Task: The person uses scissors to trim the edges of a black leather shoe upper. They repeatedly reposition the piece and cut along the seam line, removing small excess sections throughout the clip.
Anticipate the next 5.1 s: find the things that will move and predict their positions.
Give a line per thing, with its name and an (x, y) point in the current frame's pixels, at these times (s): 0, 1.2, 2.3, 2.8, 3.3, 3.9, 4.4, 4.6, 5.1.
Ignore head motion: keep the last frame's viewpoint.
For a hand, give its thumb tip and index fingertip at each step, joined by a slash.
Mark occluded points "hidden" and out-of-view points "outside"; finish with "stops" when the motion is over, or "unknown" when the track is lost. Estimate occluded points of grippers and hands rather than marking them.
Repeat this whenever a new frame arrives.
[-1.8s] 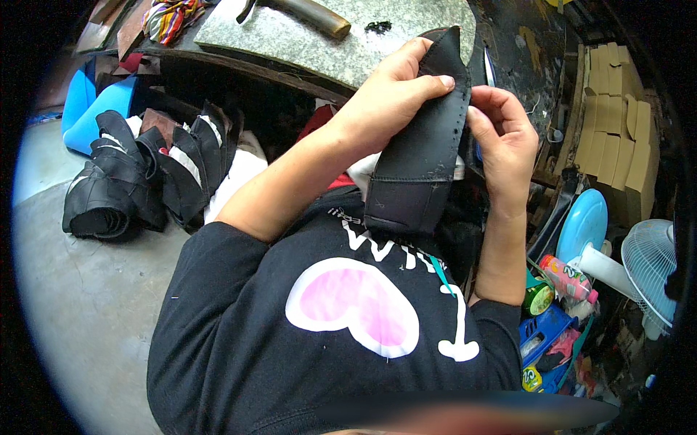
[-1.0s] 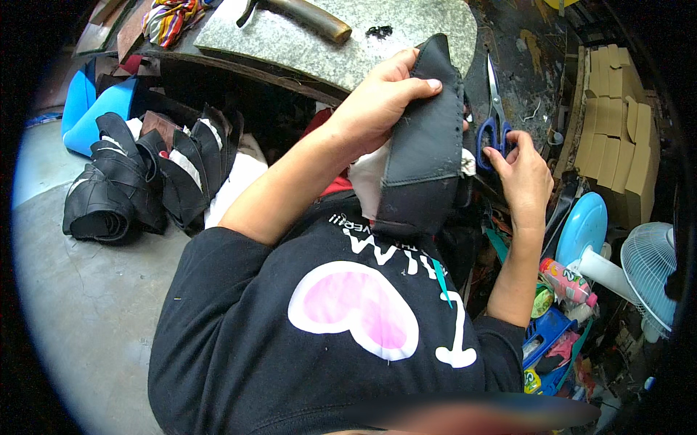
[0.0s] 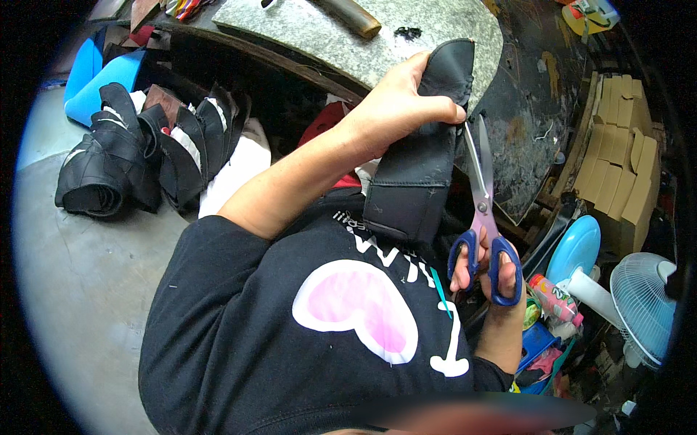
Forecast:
black leather shoe upper: (419, 158) (435, 162) (453, 169) (452, 162) (454, 162) (443, 166) (438, 163) stops
blue-handled scissors: (482, 207) (495, 206) (513, 239) (523, 219) (517, 232) (520, 234) (506, 218) (526, 226) (515, 231)
left hand: (463, 115)/(462, 80) (470, 94)/(483, 91) (494, 133)/(512, 91) (488, 132)/(507, 99) (502, 111)/(505, 114) (501, 118)/(502, 119) (489, 113)/(493, 118) (489, 110)/(490, 115) (498, 117)/(491, 121)
right hand: (516, 275)/(463, 244) (510, 279)/(469, 239) (543, 301)/(484, 276) (536, 281)/(490, 258) (545, 288)/(489, 274) (552, 281)/(498, 278) (530, 265)/(487, 261) (550, 276)/(497, 267) (546, 273)/(496, 275)

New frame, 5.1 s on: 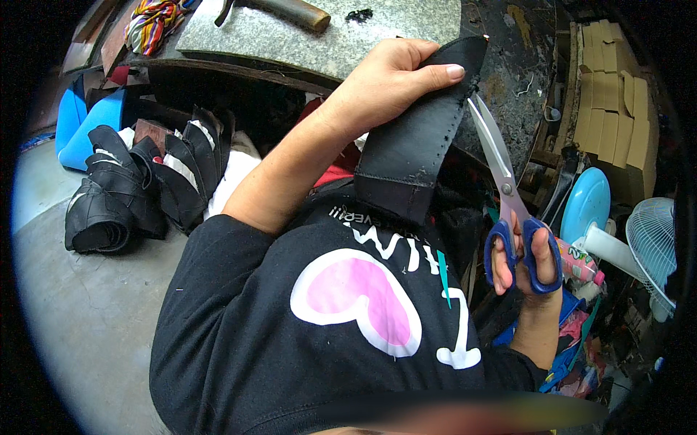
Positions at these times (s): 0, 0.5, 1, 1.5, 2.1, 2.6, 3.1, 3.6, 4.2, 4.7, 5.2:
black leather shoe upper: (412, 136) (410, 134) (404, 134) (402, 138) (403, 128) (403, 144) (414, 130) (395, 137) (396, 142) stops
blue-handled scissors: (506, 190) (507, 187) (507, 179) (507, 179) (520, 147) (481, 77) (467, 45) (453, 108) stops
left hand: (462, 75)/(459, 82) (460, 74)/(460, 84) (456, 75)/(457, 89) (454, 86)/(449, 99) (434, 62)/(429, 49) (406, 78)/(390, 74) (367, 55)/(380, 46) (369, 55)/(387, 43) (386, 50)/(393, 44) (388, 56)/(394, 53) (390, 56)/(396, 52)
right hand: (550, 231)/(498, 242) (546, 232)/(499, 236) (550, 212)/(505, 233) (539, 214)/(513, 226) (530, 197)/(507, 183) (464, 113)/(460, 105) (437, 74)/(452, 70) (490, 130)/(466, 157) (503, 112)/(471, 150) (488, 126)/(475, 144) (502, 130)/(466, 155)

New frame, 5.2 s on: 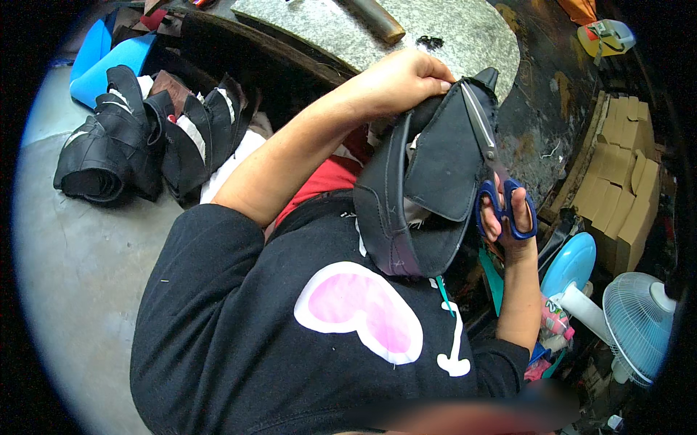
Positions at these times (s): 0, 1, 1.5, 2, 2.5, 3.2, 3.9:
blue-handled scissors: (491, 157) (495, 158) (501, 167) (493, 160) (493, 174) (491, 162) (510, 190)
left hand: (446, 90)/(450, 87) (447, 95)/(450, 92) (452, 96)/(449, 94) (449, 96)/(450, 94) (452, 95)/(450, 95) (451, 97)/(450, 94) (443, 91)/(478, 73)
right hand: (526, 190)/(484, 200) (522, 189)/(492, 202) (539, 187)/(500, 215) (523, 189)/(491, 207) (531, 203)/(489, 222) (530, 192)/(484, 206) (527, 227)/(492, 226)

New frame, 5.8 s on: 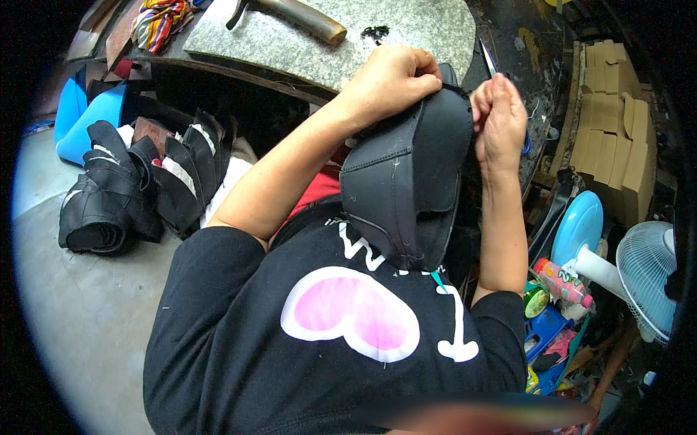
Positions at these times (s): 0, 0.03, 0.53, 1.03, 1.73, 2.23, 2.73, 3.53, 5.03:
black leather shoe upper: (409, 172) (410, 172) (406, 176) (398, 190) (405, 186) (407, 180) (416, 185) (423, 178) (413, 184)
left hand: (435, 84)/(433, 78) (436, 85)/(432, 78) (441, 81)/(439, 69) (442, 122)/(452, 97) (433, 79)/(439, 87) (433, 69)/(441, 80) (445, 101)/(448, 84) (434, 99)/(441, 77) (433, 104)/(428, 94)
right hand: (485, 75)/(474, 90) (487, 77)/(479, 90) (467, 86)/(461, 89) (472, 95)/(453, 101) (447, 102)/(453, 91) (465, 113)/(464, 106) (461, 107)/(449, 114) (471, 105)/(461, 106) (460, 90)/(452, 95)

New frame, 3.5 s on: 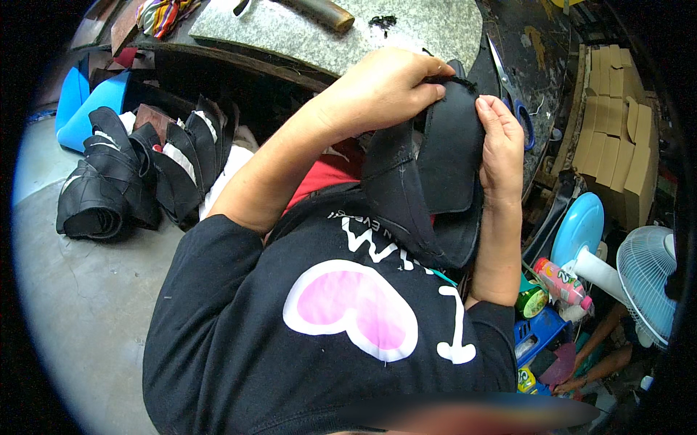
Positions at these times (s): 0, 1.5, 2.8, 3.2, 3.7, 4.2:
black leather shoe upper: (427, 169) (417, 174) (406, 179) (402, 184) stops
blue-handled scissors: (509, 91) (509, 91) (482, 181) (476, 180) (480, 180) (468, 186)
left hand: (441, 90)/(448, 70) (440, 94)/(434, 86) (439, 127)/(426, 95) (438, 133)/(429, 100) (440, 134)/(428, 100) (430, 138)/(430, 117)
right hand: (477, 98)/(467, 99) (467, 83)/(458, 88) (539, 238)/(473, 236) (541, 223)/(471, 237) (545, 218)/(476, 239) (515, 245)/(458, 234)

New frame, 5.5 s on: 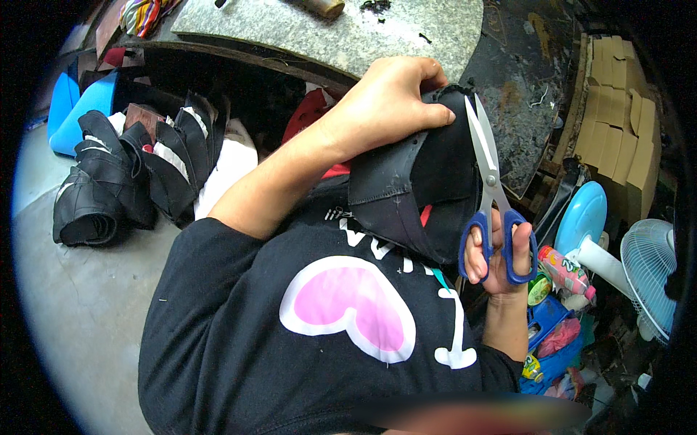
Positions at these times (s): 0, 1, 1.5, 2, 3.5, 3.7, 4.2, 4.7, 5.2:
black leather shoe upper: (414, 174) (417, 154) (421, 163) (424, 170) (423, 168) (422, 168) (423, 165) stops
blue-handled scissors: (491, 181) (478, 160) (488, 178) (496, 158) (481, 168) (481, 168) (494, 169) (483, 164) (481, 162)
left hand: (447, 115)/(439, 91) (451, 96)/(449, 77) (463, 74)/(450, 64) (463, 73)/(449, 79) (451, 100)/(451, 80) (452, 100)/(452, 84) unknown
right hand: (535, 223)/(475, 238) (505, 212)/(457, 215) (524, 230)/(472, 224) (532, 198)/(480, 212) (503, 221)/(465, 218) (507, 222)/(464, 218) (539, 213)/(479, 226) (514, 219)/(463, 215) (508, 214)/(459, 214)

